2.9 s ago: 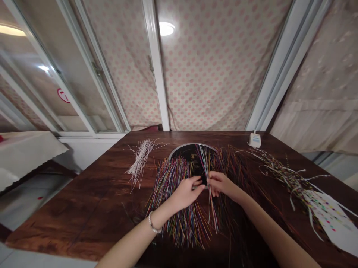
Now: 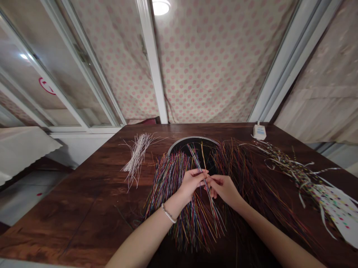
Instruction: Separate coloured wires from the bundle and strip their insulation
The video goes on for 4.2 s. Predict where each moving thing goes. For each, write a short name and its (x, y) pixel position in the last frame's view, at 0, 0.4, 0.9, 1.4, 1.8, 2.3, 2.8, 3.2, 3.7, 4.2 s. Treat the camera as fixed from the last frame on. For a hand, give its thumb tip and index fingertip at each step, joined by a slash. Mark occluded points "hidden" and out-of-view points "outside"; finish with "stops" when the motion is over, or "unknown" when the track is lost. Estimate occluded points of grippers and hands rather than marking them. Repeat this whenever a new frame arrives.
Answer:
small bunch of coloured wires: (205, 183) (205, 183) (205, 183) (207, 182) (204, 181) (197, 183) (195, 182) (194, 181) (197, 183) (194, 182)
left hand: (209, 173)/(209, 172) (209, 174)/(207, 173) (208, 174)/(208, 172) (212, 176)/(212, 177) (209, 173)/(208, 174) (207, 171)/(207, 172) (206, 170)/(204, 174) (201, 167)/(199, 171) (212, 176)/(212, 179) (204, 169)/(202, 171)
right hand: (208, 179)/(207, 187) (207, 179)/(207, 187) (207, 180)/(208, 187) (210, 182)/(210, 186) (211, 182)/(209, 184) (210, 179)/(207, 179) (209, 183)/(208, 184) (211, 188)/(210, 191) (211, 181)/(209, 183) (212, 184)/(209, 187)

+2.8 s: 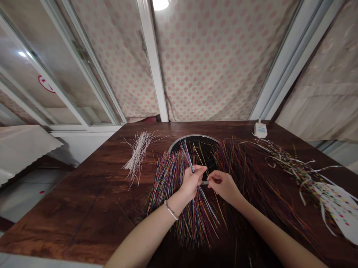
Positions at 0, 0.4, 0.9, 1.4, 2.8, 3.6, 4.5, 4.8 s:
small bunch of coloured wires: (196, 180) (195, 179) (198, 181) (195, 180) (190, 177) stops
single yellow wire: (209, 177) (209, 178) (211, 175) (206, 171) (199, 167) stops
left hand: (207, 168)/(204, 172) (202, 165)/(200, 169) (213, 174)/(213, 177) (205, 167)/(203, 169) (193, 162)/(190, 166) (199, 165)/(197, 167) (196, 164)/(194, 166) (197, 164)/(194, 167)
right hand: (210, 181)/(208, 182) (212, 186)/(211, 188) (212, 179)/(210, 181) (212, 182)/(210, 185) (219, 180)/(219, 181) (222, 174)/(220, 179) (224, 174)/(220, 173) (223, 174)/(219, 174)

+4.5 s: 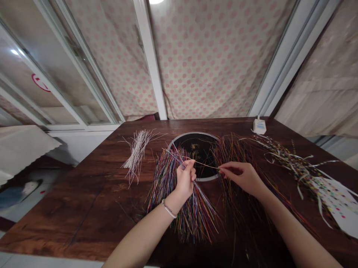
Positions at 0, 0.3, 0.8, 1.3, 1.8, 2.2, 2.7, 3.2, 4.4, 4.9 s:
left hand: (195, 162)/(193, 164) (196, 162)/(193, 164) (196, 162)/(194, 164) (199, 163)/(195, 167) (195, 160)/(191, 163) (201, 163)/(197, 167) (198, 161)/(194, 165) (203, 165)/(201, 168) (197, 162)/(197, 164) (198, 162)/(198, 164)
right hand: (223, 171)/(219, 170) (222, 170)/(218, 171) (222, 173)/(219, 174) (223, 166)/(222, 166) (216, 170)/(216, 173) (225, 163)/(223, 164) (220, 166)/(220, 170) (229, 163)/(227, 164) (223, 176)/(224, 179) (233, 165)/(236, 170)

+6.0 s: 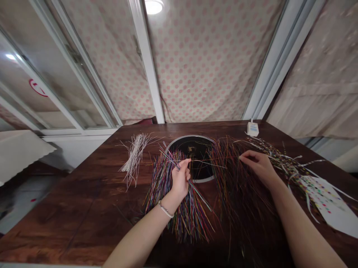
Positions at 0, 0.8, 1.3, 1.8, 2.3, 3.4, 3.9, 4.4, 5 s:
small bunch of coloured wires: (184, 175) (187, 172) (197, 178) (197, 177) (196, 174) (201, 179) stops
left hand: (189, 161)/(190, 161) (189, 161)/(190, 166) (203, 166)/(203, 173) (200, 170)/(200, 164) (201, 170)/(198, 158) (206, 175)/(205, 165) (205, 172)/(204, 165) (207, 175)/(203, 164) (203, 170)/(203, 164)
right hand: (241, 158)/(241, 160) (248, 181)/(249, 182) (204, 175)/(205, 175) (206, 172)/(205, 176) (201, 180)/(202, 182) (207, 177)/(205, 181) (207, 177)/(204, 181) (206, 178)/(203, 180) (204, 177)/(202, 180)

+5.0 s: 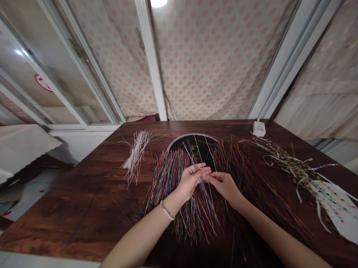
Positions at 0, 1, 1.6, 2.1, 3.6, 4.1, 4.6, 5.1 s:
left hand: (206, 170)/(206, 164) (206, 168)/(207, 166) (205, 170)/(205, 168) (203, 171)/(203, 167) (205, 178)/(204, 161) (206, 175)/(204, 162) (208, 173)/(205, 169) (206, 172)/(205, 169)
right hand: (206, 177)/(204, 180) (208, 176)/(206, 181) (214, 174)/(214, 177) (216, 170)/(217, 171) (205, 179)/(205, 182) (206, 179)/(205, 183) (209, 179)/(208, 183) (211, 177)/(213, 181)

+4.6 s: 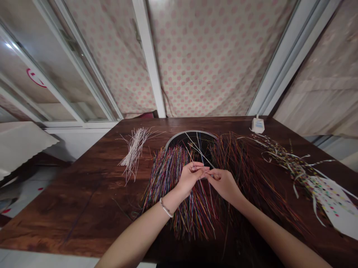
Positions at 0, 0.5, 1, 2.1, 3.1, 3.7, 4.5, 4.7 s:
left hand: (207, 169)/(204, 166) (205, 169)/(203, 166) (202, 169)/(202, 164) (204, 166)/(201, 167) (201, 165)/(204, 167) stops
right hand: (207, 175)/(206, 180) (210, 174)/(211, 178) (214, 168)/(216, 171) (209, 170)/(208, 171) (215, 170)/(217, 173) (205, 177)/(204, 180) (203, 178)/(202, 180) (203, 178)/(202, 181)

